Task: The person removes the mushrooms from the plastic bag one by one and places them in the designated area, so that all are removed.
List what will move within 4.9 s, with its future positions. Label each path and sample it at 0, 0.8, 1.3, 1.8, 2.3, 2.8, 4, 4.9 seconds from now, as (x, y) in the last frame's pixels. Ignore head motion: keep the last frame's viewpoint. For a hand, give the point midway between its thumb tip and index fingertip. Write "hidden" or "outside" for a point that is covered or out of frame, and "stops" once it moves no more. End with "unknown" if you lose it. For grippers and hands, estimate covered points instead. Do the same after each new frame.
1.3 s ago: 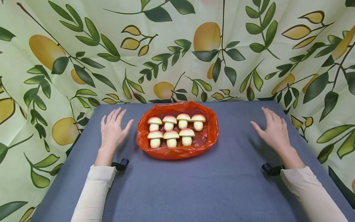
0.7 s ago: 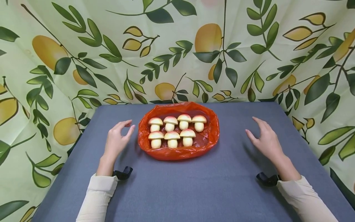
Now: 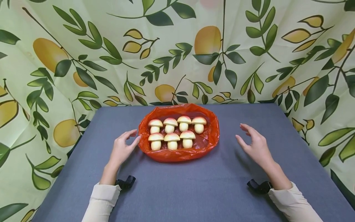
right hand: (242, 132) (227, 134) (218, 134) (205, 135) (195, 135) (191, 132) (189, 136) (191, 133)

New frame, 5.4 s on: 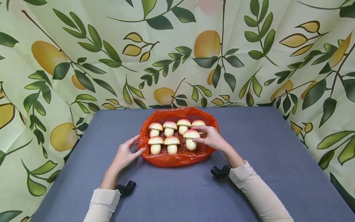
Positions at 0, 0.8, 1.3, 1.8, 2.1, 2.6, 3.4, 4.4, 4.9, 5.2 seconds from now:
red-capped toy mushroom: (191, 139) (200, 137) (208, 134) (216, 131) (221, 130) (226, 128) (229, 128) stops
right hand: (194, 135) (204, 133) (211, 129) (220, 127) (225, 125) (231, 124) stops

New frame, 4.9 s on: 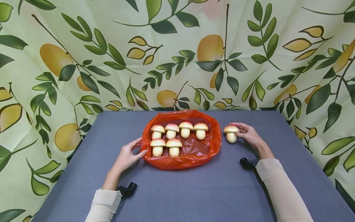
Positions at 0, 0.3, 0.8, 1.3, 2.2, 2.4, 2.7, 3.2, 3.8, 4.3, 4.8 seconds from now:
right hand: (234, 129) (234, 130) (234, 130) (235, 129) (241, 128) (242, 127) (239, 127) (233, 130) (219, 137) (208, 142) (198, 144)

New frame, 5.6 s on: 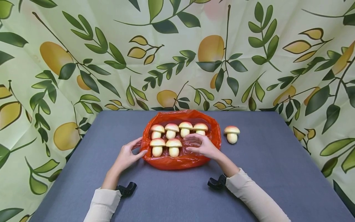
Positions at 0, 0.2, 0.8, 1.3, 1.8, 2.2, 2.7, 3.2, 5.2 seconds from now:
red-capped toy mushroom: (174, 147) (174, 147) (174, 147) (174, 147) (174, 147) (175, 147) (175, 146) (177, 145) (210, 145)
right hand: (187, 144) (185, 144) (180, 142) (177, 143) (177, 144) (177, 144) (179, 142) (181, 141) (215, 141)

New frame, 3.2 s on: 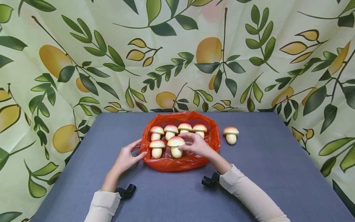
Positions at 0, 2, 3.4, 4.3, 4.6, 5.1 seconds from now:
red-capped toy mushroom: (176, 146) (209, 145) (223, 137) (234, 133) (238, 132) (242, 130)
right hand: (180, 143) (214, 142) (229, 135) (241, 130) (245, 129) (249, 126)

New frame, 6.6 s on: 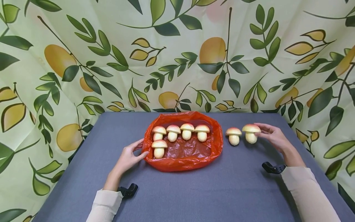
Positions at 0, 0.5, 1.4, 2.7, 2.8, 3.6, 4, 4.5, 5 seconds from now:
right hand: (257, 130) (256, 133) (255, 132) (262, 132) (262, 132) (246, 136) (239, 141) (230, 145) (220, 150)

